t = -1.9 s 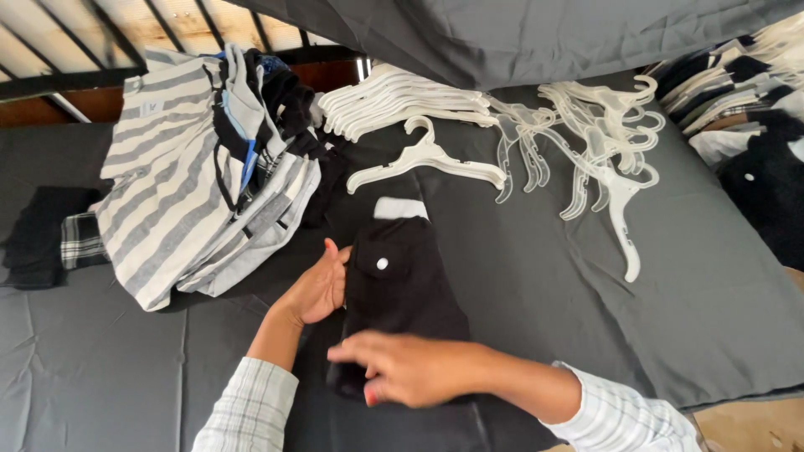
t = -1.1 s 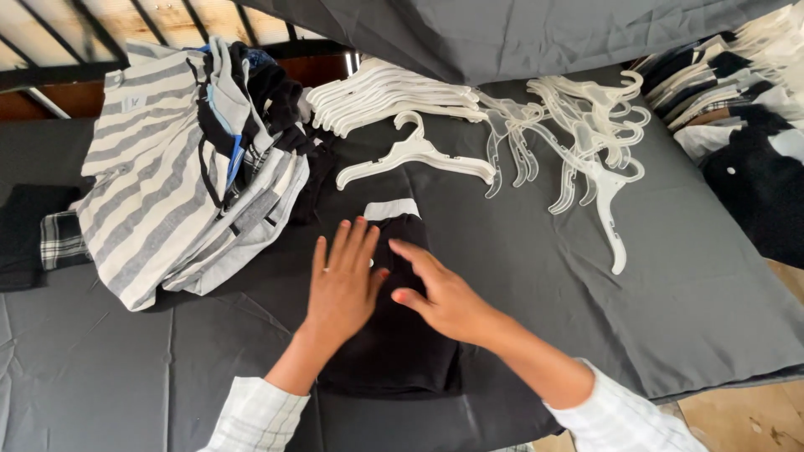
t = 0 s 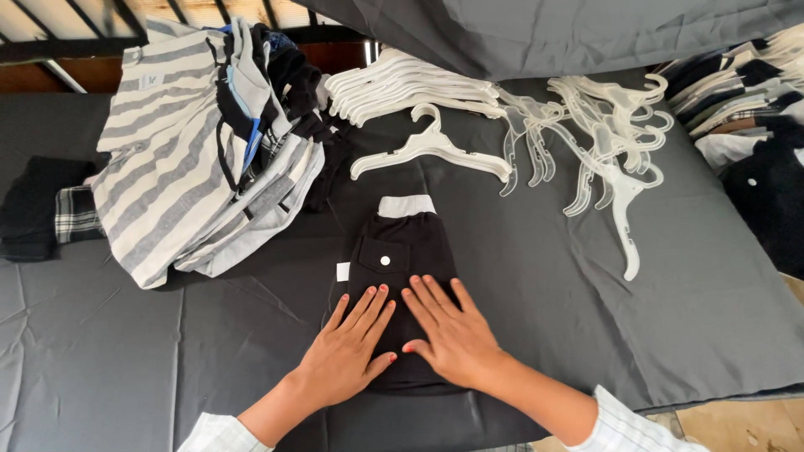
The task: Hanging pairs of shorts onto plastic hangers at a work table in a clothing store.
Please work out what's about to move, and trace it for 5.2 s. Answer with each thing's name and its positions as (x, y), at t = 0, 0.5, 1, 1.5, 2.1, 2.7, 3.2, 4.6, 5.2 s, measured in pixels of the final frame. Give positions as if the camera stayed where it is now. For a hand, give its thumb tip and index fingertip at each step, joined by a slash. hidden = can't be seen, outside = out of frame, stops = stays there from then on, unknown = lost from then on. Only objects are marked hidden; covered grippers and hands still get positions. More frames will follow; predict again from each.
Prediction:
black shorts with grey waistband: (398, 295) (407, 299) (423, 307) (475, 260) (448, 260) stops
left hand: (396, 355)/(393, 302) (444, 262)/(457, 234) (425, 247)/(430, 230) (414, 189)/(429, 183) (428, 244)/(423, 197) (411, 257)/(408, 222) (432, 315)/(422, 262) (432, 279)/(415, 232) (430, 318)/(427, 271)
right hand: (404, 342)/(407, 288) (380, 366)/(376, 305) (461, 338)/(497, 283) (538, 305)/(556, 294) (459, 270)/(470, 226) (450, 238)/(463, 200) (438, 285)/(442, 244) (453, 278)/(463, 238) (460, 287)/(474, 242)

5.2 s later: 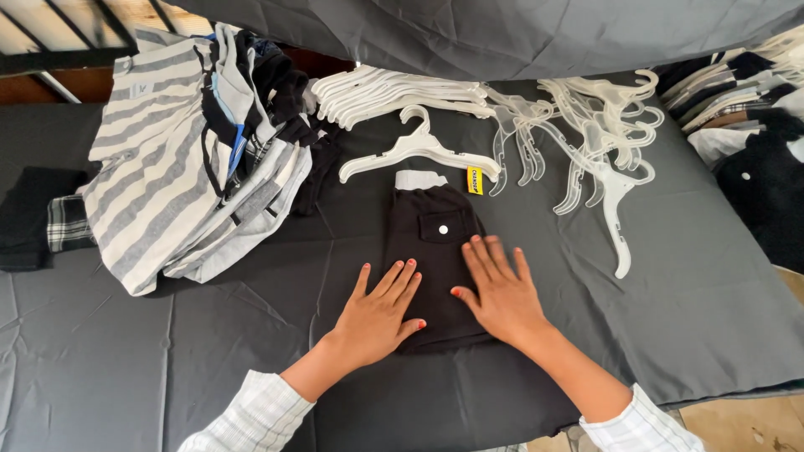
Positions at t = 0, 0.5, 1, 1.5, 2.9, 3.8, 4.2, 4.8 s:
black shorts with grey waistband: (440, 264) (440, 264) (419, 266) (421, 273) stops
left hand: (423, 323)/(419, 276) (426, 281)/(430, 259) (364, 244)/(364, 227) (371, 292)/(360, 251) (398, 244)/(386, 203) (359, 315)/(357, 274) (406, 327)/(411, 284) (359, 263)/(355, 252)
right hand: (453, 290)/(466, 246) (462, 262)/(474, 258) (441, 283)/(443, 242) (460, 277)/(462, 235) (451, 227)/(458, 195) (480, 277)/(478, 243) (430, 308)/(424, 262) (482, 255)/(495, 221)

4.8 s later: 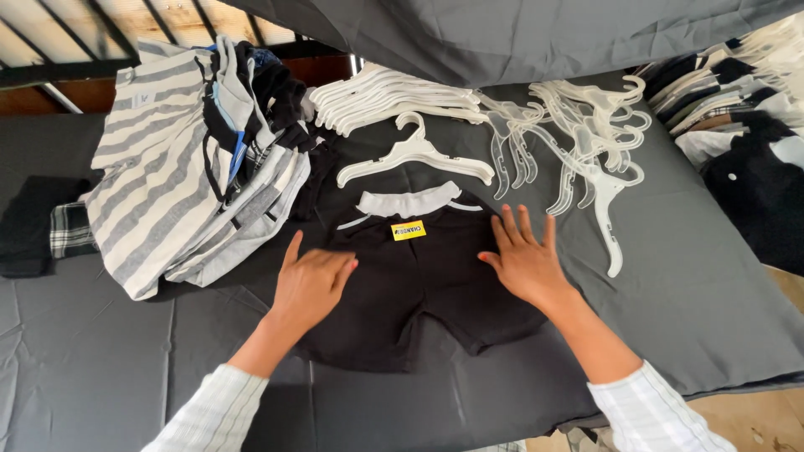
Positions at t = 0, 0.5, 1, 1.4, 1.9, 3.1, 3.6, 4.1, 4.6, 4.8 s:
black shorts with grey waistband: (418, 276) (418, 276) (420, 274) (417, 276) (422, 270) (432, 288) (421, 279) (415, 279) (426, 249) (426, 249)
white plastic hanger: (415, 147) (415, 147) (419, 145) (423, 142) (504, 133) (472, 187) (454, 187) (443, 196) (493, 167) (487, 176)
left hand: (356, 265)/(352, 255) (381, 214)/(378, 197) (383, 218)/(377, 208) (384, 220)/(382, 208) (385, 217)/(387, 215) (403, 245)/(414, 259) (382, 226)/(387, 230) (374, 220)/(368, 219) (368, 220)/(355, 212) (364, 221)/(351, 213)
right hand: (478, 256)/(491, 222) (429, 226)/(431, 199) (430, 164)/(441, 134) (441, 160)/(449, 147) (531, 115)/(525, 113) (503, 161)/(495, 159) (486, 169)/(487, 159) (494, 165)/(499, 154) (517, 157)/(528, 147) (505, 169)/(514, 158)

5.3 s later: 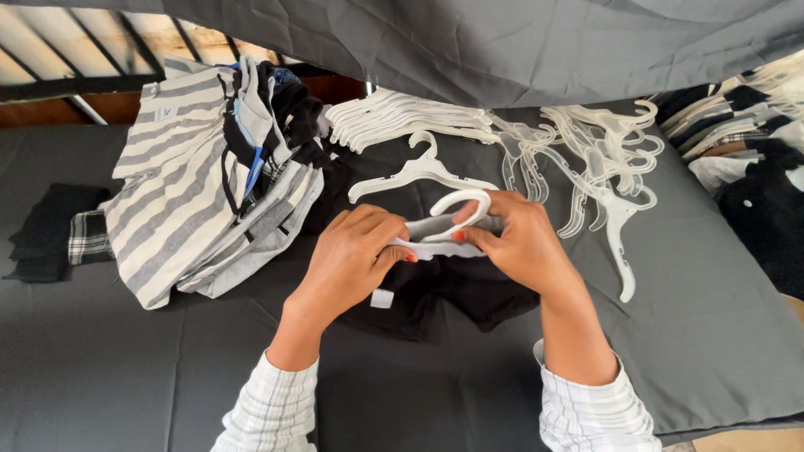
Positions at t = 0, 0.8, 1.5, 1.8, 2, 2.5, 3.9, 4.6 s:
black shorts with grey waistband: (440, 279) (426, 262) (444, 251) (455, 247) (457, 245) (431, 233) (464, 252) (437, 273)
white plastic hanger: (446, 234) (419, 186) (459, 175) (473, 167) (474, 165) (421, 144) (491, 184) (467, 213)
left hand: (414, 251)/(406, 240) (366, 214)/(368, 190) (368, 213)/(367, 209) (360, 209)/(364, 208) (381, 234)/(373, 212) (354, 206)/(336, 216) (384, 245)/(378, 224) (363, 241)/(356, 234)
right hand: (453, 230)/(460, 215) (491, 211)/(495, 197) (517, 203)/(531, 192) (529, 188)/(540, 187) (533, 183)/(547, 187) (535, 210)/(544, 168) (533, 209)/(556, 195) (518, 243)/(522, 235)

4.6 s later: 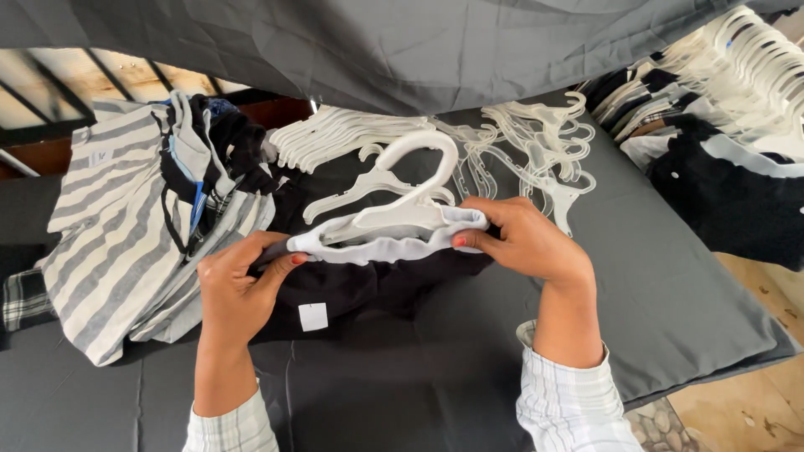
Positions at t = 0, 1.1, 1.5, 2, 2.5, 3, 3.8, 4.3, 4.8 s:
black shorts with grey waistband: (383, 276) (645, 106) (732, 211) outside (791, 256) (779, 202) (769, 204) (762, 181) (762, 181)
white plastic hanger: (404, 213) (778, 106) outside outside outside outside outside (772, 104) (772, 104)
translucent plastic hanger: (563, 196) (563, 196) (563, 196) (563, 196) (563, 196) (563, 196) (563, 196) (559, 181) (780, 189)
left hand: (304, 254)/(296, 248) (503, 315)/(496, 245) (507, 294)/(508, 257) (502, 302)/(509, 275) (497, 303)/(507, 278) (498, 304)/(507, 279) (498, 306)/(509, 283) (501, 310)/(512, 286) (500, 314)/(510, 290)
right hand: (458, 237)/(461, 228) (701, 148)/(674, 117) (766, 117)/(780, 124) (798, 119)/outside (734, 200)/(734, 183) (756, 187)/(772, 187) (693, 169)/(714, 162) (559, 223)/(578, 210) (730, 233)/(729, 233)

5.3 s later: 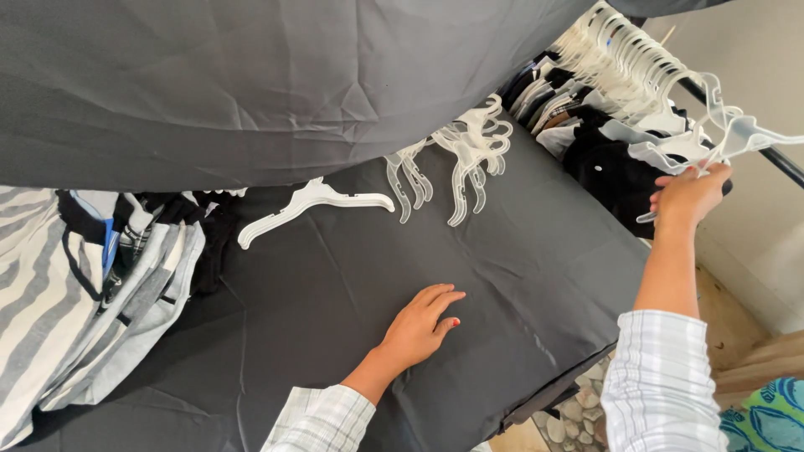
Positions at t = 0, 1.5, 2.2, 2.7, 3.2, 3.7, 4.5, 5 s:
translucent plastic hanger: (744, 134) (753, 155) (648, 183) (592, 149) (586, 138) (495, 164) (486, 193) (486, 193)
left hand: (452, 320)/(461, 296) (451, 321)/(460, 298) (450, 319)/(458, 296) (451, 317)/(458, 293) (451, 317)/(458, 293) (451, 318)/(456, 295) (312, 264)/(316, 251) (85, 284)/(31, 271)
right hand: (698, 170)/(696, 166) (708, 193)/(708, 188) (656, 232)/(647, 224) (587, 186)/(596, 183) (577, 181)/(580, 180) (487, 183)/(495, 186) (374, 231)/(375, 227) (376, 235)/(376, 234)

